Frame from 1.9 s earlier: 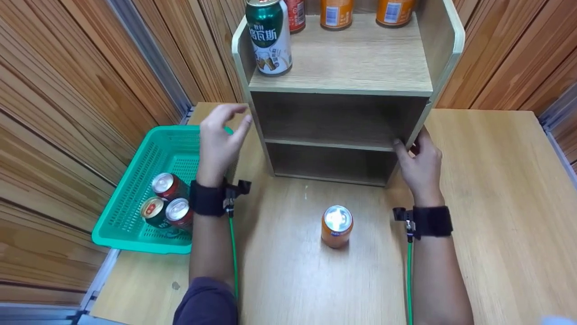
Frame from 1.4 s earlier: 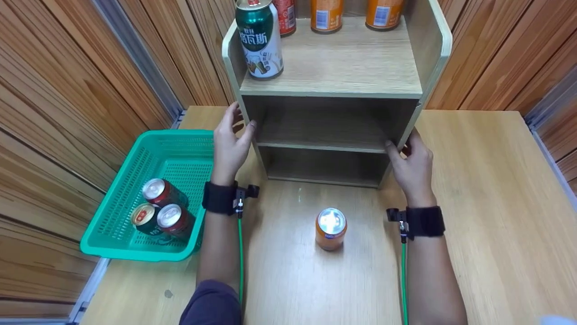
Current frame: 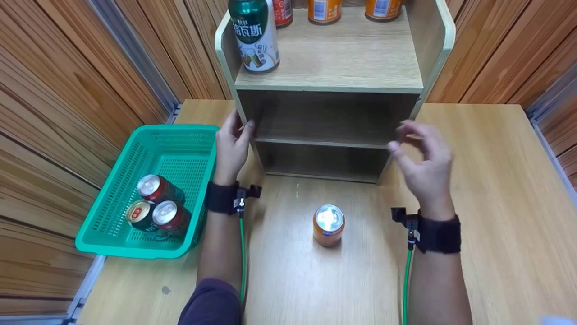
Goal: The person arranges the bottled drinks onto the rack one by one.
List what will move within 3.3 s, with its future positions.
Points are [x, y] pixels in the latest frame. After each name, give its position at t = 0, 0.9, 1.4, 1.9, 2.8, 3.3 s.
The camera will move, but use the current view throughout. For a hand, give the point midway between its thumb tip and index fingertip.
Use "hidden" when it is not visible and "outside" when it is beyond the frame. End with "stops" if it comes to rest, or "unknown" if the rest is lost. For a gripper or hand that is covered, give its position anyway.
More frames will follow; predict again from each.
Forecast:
orange soda can: [328, 226] [328, 226] [327, 226] [328, 225] [346, 163] [339, 126]
right hand: [398, 136] [336, 200] [332, 220] [332, 224] [352, 162] [346, 124]

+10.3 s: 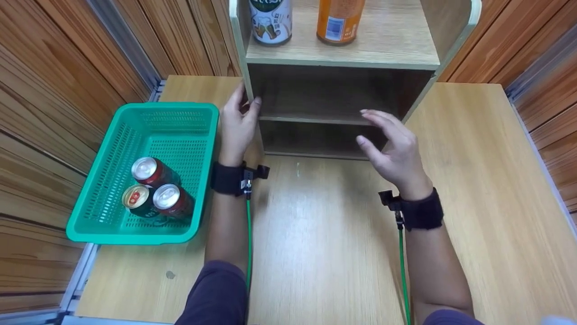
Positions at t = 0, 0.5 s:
right hand: [367, 127] [414, 111]

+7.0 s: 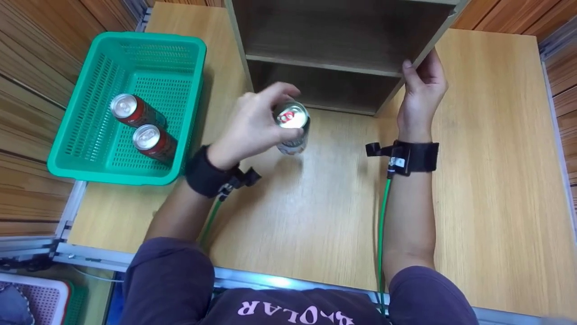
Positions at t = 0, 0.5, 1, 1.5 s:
green can with gold top: [291, 127] [311, 142] [315, 148] [316, 149]
left hand: [304, 114] [324, 133] [328, 141] [329, 147]

